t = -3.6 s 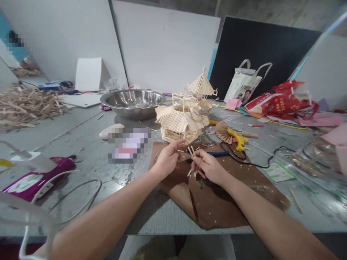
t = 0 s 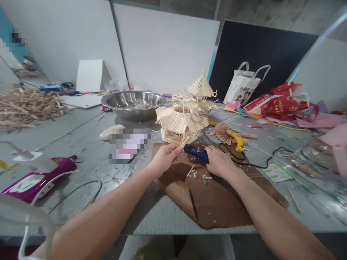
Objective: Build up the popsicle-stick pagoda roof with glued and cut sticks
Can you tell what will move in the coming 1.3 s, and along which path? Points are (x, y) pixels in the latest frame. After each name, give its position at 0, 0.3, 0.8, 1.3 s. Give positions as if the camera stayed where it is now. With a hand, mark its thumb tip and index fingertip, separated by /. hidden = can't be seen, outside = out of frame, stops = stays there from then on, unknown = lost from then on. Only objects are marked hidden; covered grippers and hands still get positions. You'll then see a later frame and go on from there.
small bunch of thin wooden sticks: (183, 145) (185, 142) (191, 149) (193, 150)
dark blue hot glue gun: (200, 154) (205, 148) (202, 153) (199, 155)
left hand: (182, 148)/(183, 155) (183, 147)/(183, 154) (188, 154)/(187, 161) (189, 156)/(188, 164)
right hand: (210, 162)/(206, 152) (211, 158)/(206, 144) (208, 163)/(199, 147) (206, 166)/(198, 152)

